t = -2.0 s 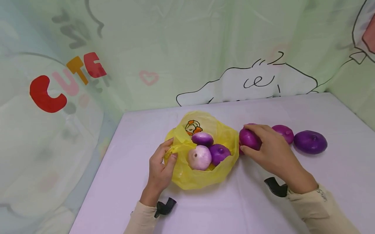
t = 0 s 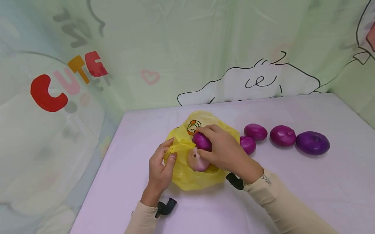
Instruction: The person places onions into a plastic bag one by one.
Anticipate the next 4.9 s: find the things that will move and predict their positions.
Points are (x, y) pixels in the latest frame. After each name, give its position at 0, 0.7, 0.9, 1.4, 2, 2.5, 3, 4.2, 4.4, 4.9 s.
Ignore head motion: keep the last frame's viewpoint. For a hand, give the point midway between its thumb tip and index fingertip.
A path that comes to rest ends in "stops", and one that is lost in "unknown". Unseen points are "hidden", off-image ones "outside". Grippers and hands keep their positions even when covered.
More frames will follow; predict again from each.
magenta onion: (203, 141) (192, 137) stops
dark purple onion: (313, 142) (313, 142) (313, 142) (313, 142) (313, 142) (313, 142) (310, 140) (314, 138) (313, 136) (303, 131)
right hand: (205, 140) (206, 140) (210, 140) (230, 137) (271, 130) (298, 130) (311, 138) (317, 135) (315, 133) (303, 126)

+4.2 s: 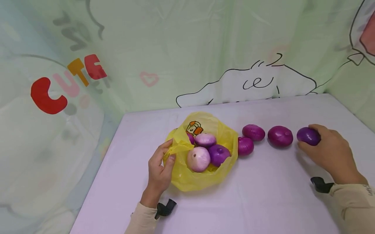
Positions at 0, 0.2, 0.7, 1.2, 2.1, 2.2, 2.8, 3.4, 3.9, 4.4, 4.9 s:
dark purple onion: (309, 136) (308, 135) (297, 129) (285, 129) (259, 127) (256, 128) (243, 129) (229, 133) (220, 136) (211, 138) (206, 141)
right hand: (314, 135) (312, 133) (299, 126) (288, 125) (262, 127) (259, 127) (246, 129) (231, 133) (223, 136) (215, 138) (208, 140)

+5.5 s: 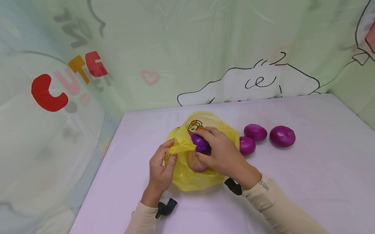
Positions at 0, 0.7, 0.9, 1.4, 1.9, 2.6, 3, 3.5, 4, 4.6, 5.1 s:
dark purple onion: (200, 142) (194, 137) stops
magenta onion: (247, 146) (247, 146) (247, 146) (247, 146) (247, 146) (247, 146) (245, 144) (246, 145) (248, 145) (250, 139) (248, 136)
right hand: (204, 142) (204, 142) (204, 142) (210, 140) (233, 133) (249, 139) (247, 142) (248, 145) (252, 145) (255, 138) (253, 135)

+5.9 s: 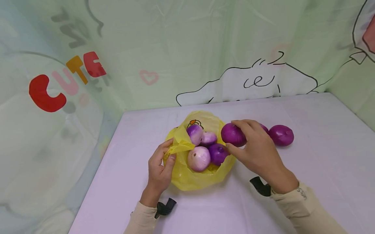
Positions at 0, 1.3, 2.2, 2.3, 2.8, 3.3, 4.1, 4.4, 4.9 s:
magenta onion: (234, 135) (204, 145) (193, 152) (192, 153) (191, 171) stops
right hand: (238, 135) (209, 144) (195, 150) (195, 150) (201, 149) (215, 144) (265, 126) (275, 127) (282, 131)

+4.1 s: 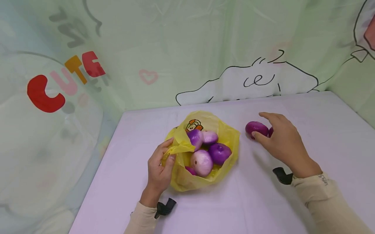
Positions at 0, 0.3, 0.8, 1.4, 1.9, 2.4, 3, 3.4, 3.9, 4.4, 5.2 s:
magenta onion: (272, 132) (272, 132) (277, 132) (278, 133) (276, 130) (270, 128) (260, 128) (254, 128) (242, 130) (233, 133) (211, 142)
right hand: (265, 125) (275, 126) (282, 130) (284, 131) (281, 128) (274, 126) (263, 126) (257, 126) (246, 128) (235, 132) (215, 142)

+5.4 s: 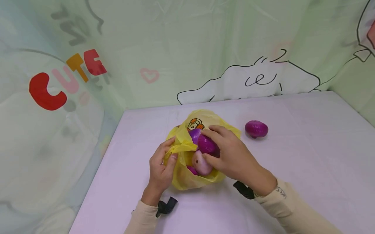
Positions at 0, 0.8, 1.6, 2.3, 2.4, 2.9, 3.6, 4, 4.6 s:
magenta onion: (208, 144) (196, 153) (193, 158) (189, 159) stops
right hand: (211, 143) (198, 152) (197, 154) (209, 147) (213, 144) (238, 128) (256, 126) (257, 128) (260, 131)

